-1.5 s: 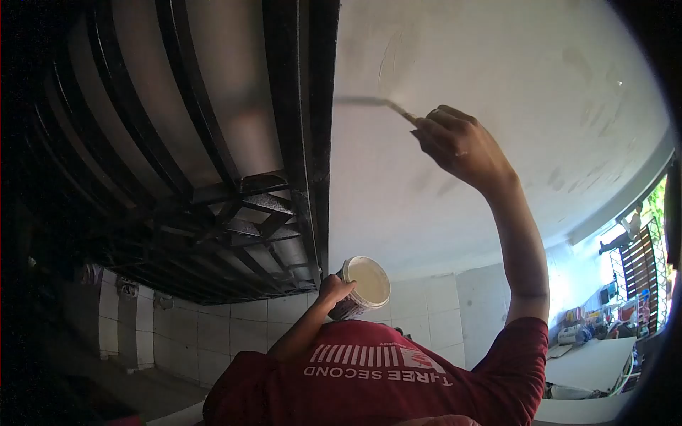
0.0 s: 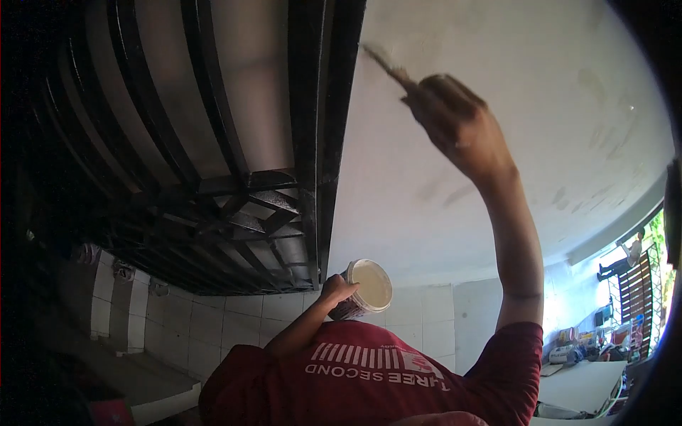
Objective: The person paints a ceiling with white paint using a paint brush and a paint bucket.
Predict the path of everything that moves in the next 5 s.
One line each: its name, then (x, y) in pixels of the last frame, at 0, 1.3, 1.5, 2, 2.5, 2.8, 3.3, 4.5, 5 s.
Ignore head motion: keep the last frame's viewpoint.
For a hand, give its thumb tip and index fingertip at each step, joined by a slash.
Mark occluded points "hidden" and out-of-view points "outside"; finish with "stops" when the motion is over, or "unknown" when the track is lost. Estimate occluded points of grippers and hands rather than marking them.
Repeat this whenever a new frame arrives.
paint brush with red-tipped handle: (403, 79) (418, 100) (460, 43) (462, 59) (467, 57) (459, 80) (437, 123) (463, 59) (449, 9)
right hand: (413, 107)/(409, 86) (425, 124)/(424, 106) (465, 70)/(468, 53) (463, 80)/(466, 63) (466, 81)/(467, 64) (464, 101)/(462, 82) (444, 141)/(445, 128) (483, 77)/(480, 64) (472, 25)/(462, 17)

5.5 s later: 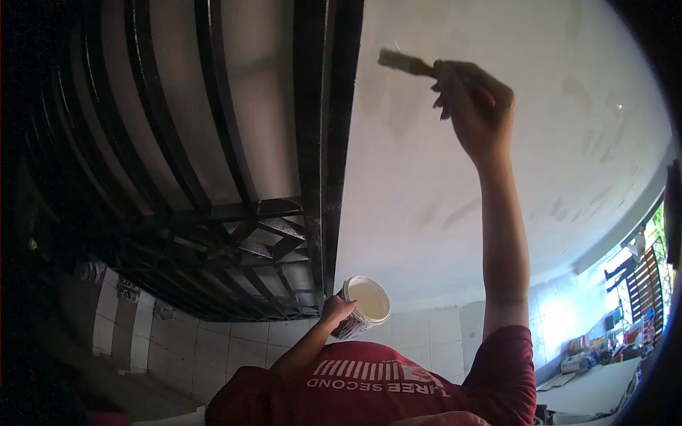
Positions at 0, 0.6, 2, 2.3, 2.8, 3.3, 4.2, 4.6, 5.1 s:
paint brush with red-tipped handle: (423, 69) (401, 92) (401, 71) (396, 81) (398, 93) (396, 67) (414, 64) (388, 123) (378, 132)
right hand: (441, 69)/(434, 68) (415, 102)/(411, 94) (409, 78)/(406, 71) (411, 88)/(409, 84) (414, 99)/(410, 92) (406, 74)/(402, 69) (425, 75)/(421, 66) (402, 121)/(398, 117) (391, 137)/(386, 129)

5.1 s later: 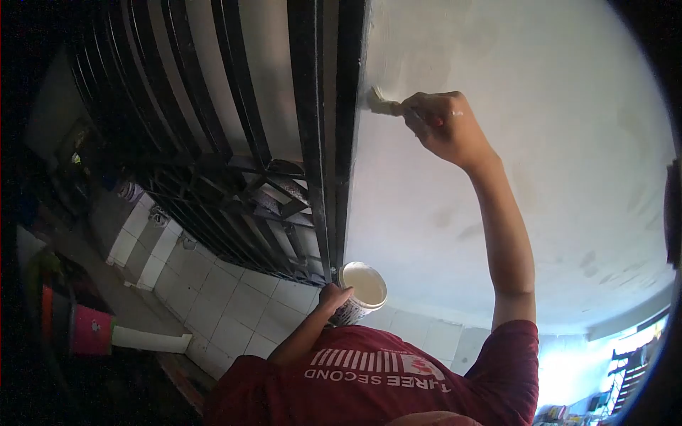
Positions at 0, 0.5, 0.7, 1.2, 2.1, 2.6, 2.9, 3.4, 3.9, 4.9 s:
paint brush with red-tipped handle: (396, 109) (398, 100) (391, 115) (424, 109) (415, 118) (463, 87) (442, 205) (387, 308) (404, 330) (444, 364)
small white paint bucket: (359, 291) (358, 291) (358, 291) (353, 292) (352, 291) (355, 295) (357, 294) (368, 293) (382, 315) (434, 358)
left hand: (354, 289)/(343, 295) (353, 288)/(342, 293) (352, 288)/(341, 293) (347, 289)/(335, 293) (348, 288)/(336, 293) (351, 291)/(339, 293) (349, 288)/(338, 290) (359, 291)/(346, 294) (374, 312)/(358, 308) (428, 353)/(410, 348)
right hand: (412, 118)/(407, 107) (409, 122)/(407, 112) (404, 128)/(400, 115) (431, 134)/(430, 122) (426, 150)/(425, 125) (475, 98)/(476, 88) (478, 207)/(460, 210) (396, 303)/(390, 310) (414, 325)/(407, 336) (450, 365)/(447, 362)

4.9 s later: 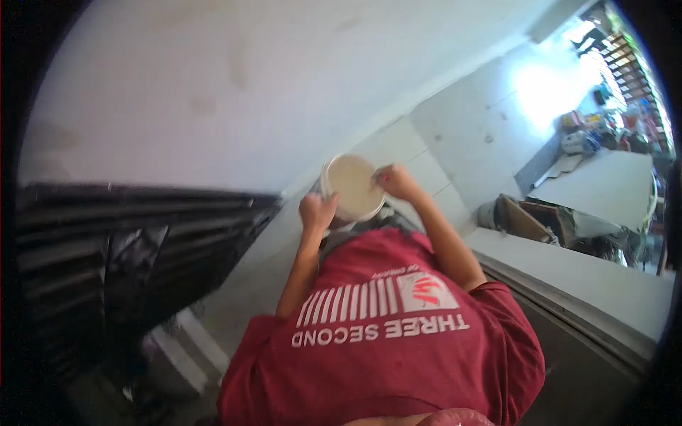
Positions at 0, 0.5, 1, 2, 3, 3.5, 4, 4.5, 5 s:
paint brush with red-tipped handle: (374, 183) (412, 173) (403, 175) (459, 169) (468, 139) (488, 118) (517, 100) (535, 85) (545, 76)
small white paint bucket: (352, 191) (383, 183) (380, 179) (430, 167) (450, 129) (464, 116) (493, 99) (527, 79) (531, 71)
left hand: (338, 194)/(322, 206) (369, 186)/(355, 195) (368, 181)/(352, 190) (421, 165)/(400, 169) (445, 126)/(433, 123) (458, 114)/(449, 121) (492, 97)/(475, 99) (524, 77)/(518, 85) (529, 66)/(521, 72)
right hand: (379, 179)/(375, 178) (405, 174)/(407, 175) (408, 154)/(406, 169) (476, 169)/(467, 174) (471, 134)/(466, 140) (501, 119)/(494, 122) (528, 97)/(522, 103) (546, 84)/(540, 89) (554, 82)/(550, 83)

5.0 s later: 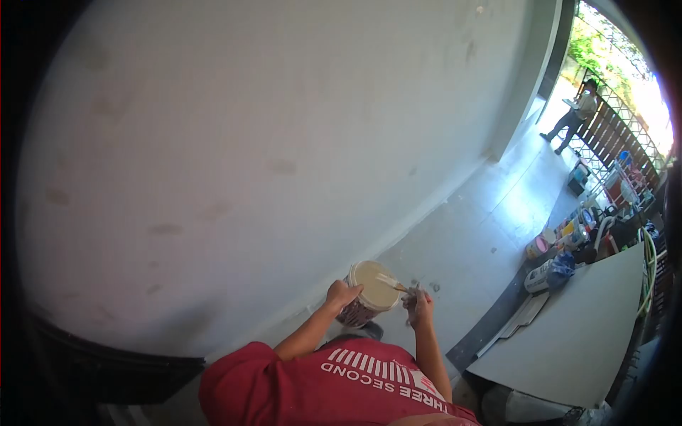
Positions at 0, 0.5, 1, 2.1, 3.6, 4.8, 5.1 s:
paint brush with red-tipped handle: (401, 288) (415, 238) (421, 194) (450, 197) (517, 197) (507, 128) (513, 87)
small white paint bucket: (369, 292) (390, 246) (397, 219) (424, 213) (502, 194) (482, 155) (482, 150)
left hand: (362, 287)/(351, 298) (382, 246)/(370, 254) (395, 219)/(386, 230) (418, 211)/(408, 222) (499, 191)/(490, 199) (482, 153)/(474, 158) (482, 148)/(477, 157)
right hand: (418, 291)/(411, 294) (431, 241)/(426, 243) (431, 192)/(427, 197) (457, 193)/(453, 195) (526, 197)/(520, 198) (516, 125)/(509, 128) (522, 86)/(514, 88)

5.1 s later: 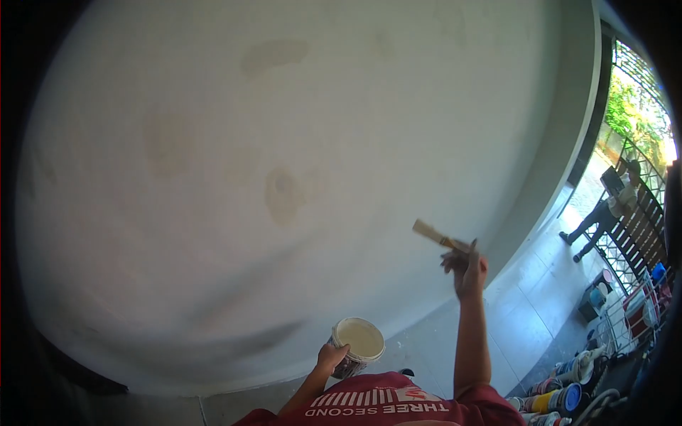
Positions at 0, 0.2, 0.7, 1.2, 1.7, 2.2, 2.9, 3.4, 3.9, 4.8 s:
paint brush with red-tipped handle: (449, 243) (481, 157) (479, 31) (450, 123) (444, 126) (415, 103) (427, 69) (459, 36) (414, 41) (422, 31)
right hand: (477, 241)/(453, 243) (507, 164)/(485, 158) (483, 35)/(477, 27) (475, 119)/(454, 124) (460, 132)/(445, 123) (419, 115)/(414, 97) (429, 82)/(425, 64) (471, 42)/(460, 29) (419, 51)/(412, 38) (431, 42)/(422, 31)

